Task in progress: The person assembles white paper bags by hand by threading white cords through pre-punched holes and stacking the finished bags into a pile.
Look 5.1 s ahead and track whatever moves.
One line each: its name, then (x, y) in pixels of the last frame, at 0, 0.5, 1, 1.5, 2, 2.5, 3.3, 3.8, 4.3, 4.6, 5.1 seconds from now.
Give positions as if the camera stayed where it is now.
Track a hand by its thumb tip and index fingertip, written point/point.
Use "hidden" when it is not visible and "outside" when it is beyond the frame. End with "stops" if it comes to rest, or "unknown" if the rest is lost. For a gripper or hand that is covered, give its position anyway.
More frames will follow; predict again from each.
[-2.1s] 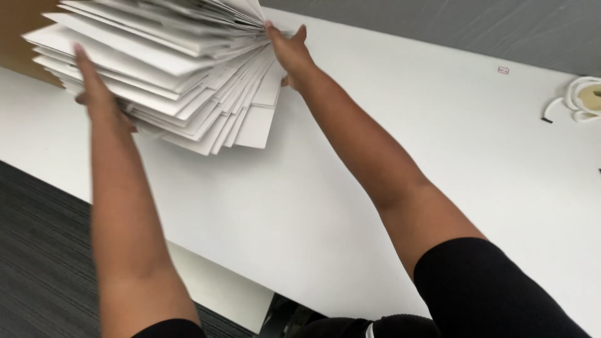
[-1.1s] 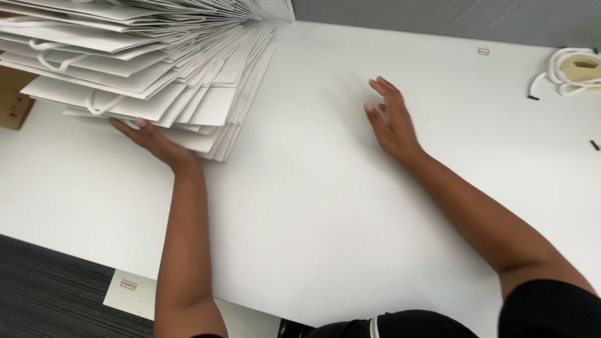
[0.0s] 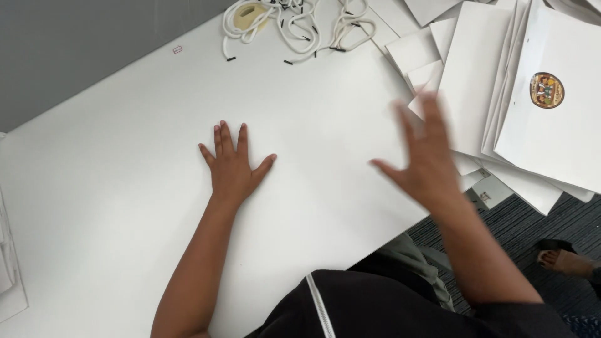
white paper bag with round logo: (531, 99) (518, 95) (250, 232) (266, 151) (300, 148) (297, 148) (297, 153) stops
white cord with black tips: hidden hidden hidden hidden (334, 40) (349, 50) (311, 127) stops
left hand: (273, 161)/(241, 129) (269, 152)/(241, 122) (64, 216)/(91, 177) (254, 151)/(222, 125) (247, 149)/(243, 130) (247, 153)/(257, 141) (265, 163)/(255, 140) (271, 165)/(258, 141) (270, 166)/(252, 135) stops
right hand: (373, 167)/(400, 109) (525, 139)/(539, 117) (314, 189)/(301, 187) (260, 204)/(262, 192) (345, 74)/(341, 65) (362, 64)/(367, 55) (256, 114)/(252, 111) (257, 123)/(255, 120) (260, 127)/(253, 123) (264, 127)/(252, 126) (266, 125)/(255, 124)

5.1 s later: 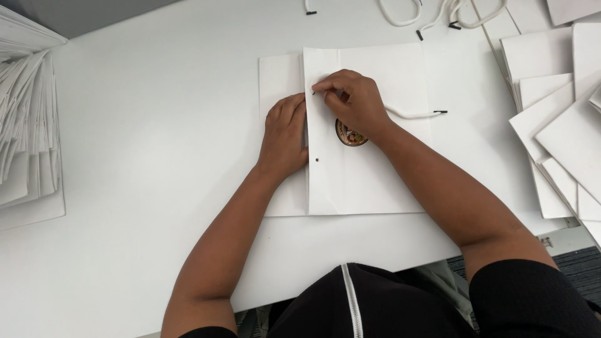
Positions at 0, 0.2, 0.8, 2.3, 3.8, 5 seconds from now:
white cord with black tips: (379, 105) (380, 105) (370, 96) (365, 95) (343, 111) (343, 111)
left hand: (321, 141)/(307, 98) (321, 141)/(307, 97) (318, 142)/(308, 101) (326, 161)/(328, 128) (323, 165)/(328, 130) (309, 157)/(310, 156)
right hand: (329, 92)/(317, 89) (327, 96)/(315, 88) (377, 92)/(373, 73) (375, 101)/(364, 92) (329, 160)/(325, 156) (339, 155)/(340, 150)

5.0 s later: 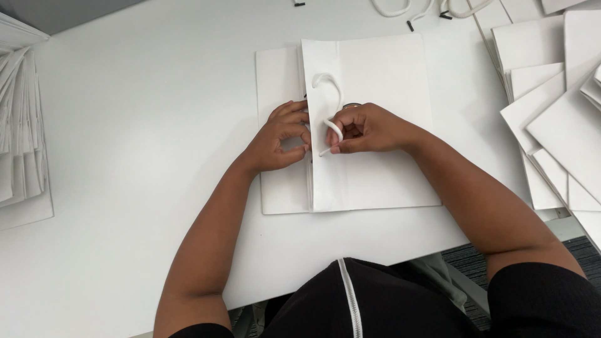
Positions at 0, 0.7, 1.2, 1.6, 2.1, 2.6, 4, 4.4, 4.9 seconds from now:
white paper bag with round logo: (362, 124) (363, 126) (350, 137) (378, 133) (367, 127) (369, 137) (372, 131) stops
white cord with black tips: (339, 105) (311, 174) stops
white cord with black tips: hidden hidden hidden hidden outside outside (387, 69) (384, 72) (375, 70)
left hand: (305, 153)/(305, 152) (312, 131)/(307, 113) (317, 107)/(315, 91) (386, 111)/(394, 108) (344, 140)/(345, 126) (345, 159)/(348, 129) (342, 141)/(327, 96) (340, 140)/(328, 104) (340, 142)/(324, 101)
right hand: (335, 151)/(336, 146) (378, 93)/(388, 59) (354, 150)/(397, 89) (323, 279)/(344, 207) (307, 272)/(336, 232) (445, 30)/(456, 21) (333, 87)/(327, 80) (328, 87)/(324, 81) (329, 98)/(321, 88)

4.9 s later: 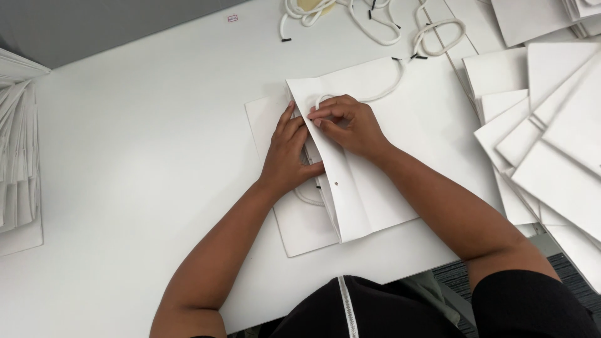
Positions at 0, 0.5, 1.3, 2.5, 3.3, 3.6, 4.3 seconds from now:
white paper bag with round logo: (357, 156) (359, 155) (360, 155) (372, 161) (359, 154) (350, 159) (328, 154)
white cord with black tips: (362, 100) (357, 94) (358, 85) (373, 119) (359, 137) (355, 140) (123, 153)
left hand: (330, 165)/(315, 127) (330, 160)/(312, 127) (333, 161)/(318, 129) (333, 165)/(333, 144) (327, 188)/(326, 171) (322, 188)/(323, 182) (368, 184)/(338, 133)
right hand: (319, 124)/(312, 115) (320, 119)/(313, 103) (328, 107)/(327, 79) (366, 140)/(357, 134) (345, 188)/(343, 184) (338, 193)/(334, 185) (360, 143)/(372, 105)

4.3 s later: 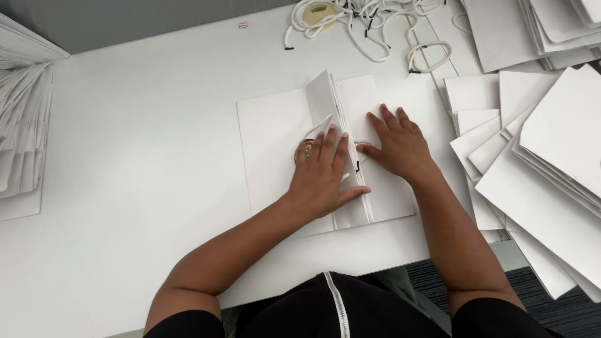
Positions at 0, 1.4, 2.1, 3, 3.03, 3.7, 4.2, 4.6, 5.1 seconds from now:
white paper bag with round logo: (329, 155) (115, 108) (118, 97) stops
white paper bag with round logo: (559, 146) (559, 146) (559, 146) (597, 163) (590, 166) (340, 155) (342, 135) (350, 129) (347, 133)
white cord with black tips: hidden hidden hidden hidden hidden hidden (382, 44) (382, 44) (392, 17)
left hand: (364, 187)/(339, 137) (164, 154)/(144, 122) (247, 115)/(216, 69) (340, 117)/(333, 86) (339, 117)/(332, 86) (278, 95)/(273, 75) (297, 124)/(300, 82) (303, 121)/(294, 98) (313, 137)/(310, 108)
right hand: (358, 148)/(371, 114) (340, 197)/(347, 163) (354, 84)/(380, 48) (525, 178)/(572, 165) (518, 176)/(562, 167) (322, 117)/(328, 133) (338, 106)/(335, 100) (375, 51)/(379, 40) (397, 16)/(398, 13)

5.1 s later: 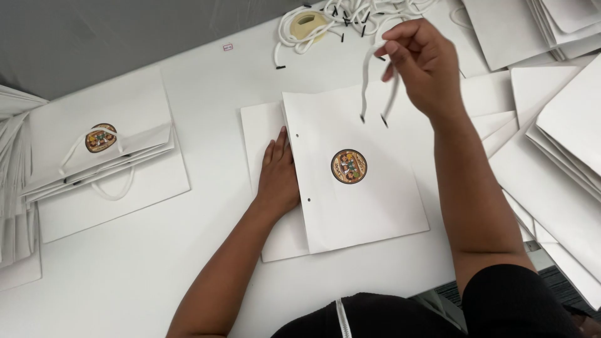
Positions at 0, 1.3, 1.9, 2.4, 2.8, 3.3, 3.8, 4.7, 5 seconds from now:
white cord with black tips: (383, 47) (404, 136) (391, 104) (380, 138) (382, 136) (381, 138) (377, 138) (372, 134) (364, 138)
right hand: (389, 45)/(389, 41) (380, 101)/(387, 86) (365, 89)/(366, 86) (314, 139)/(308, 134) (315, 138)/(310, 131) (315, 135)/(310, 129) (310, 139)/(307, 134) (393, 113)/(396, 108) (361, 136)/(356, 132)

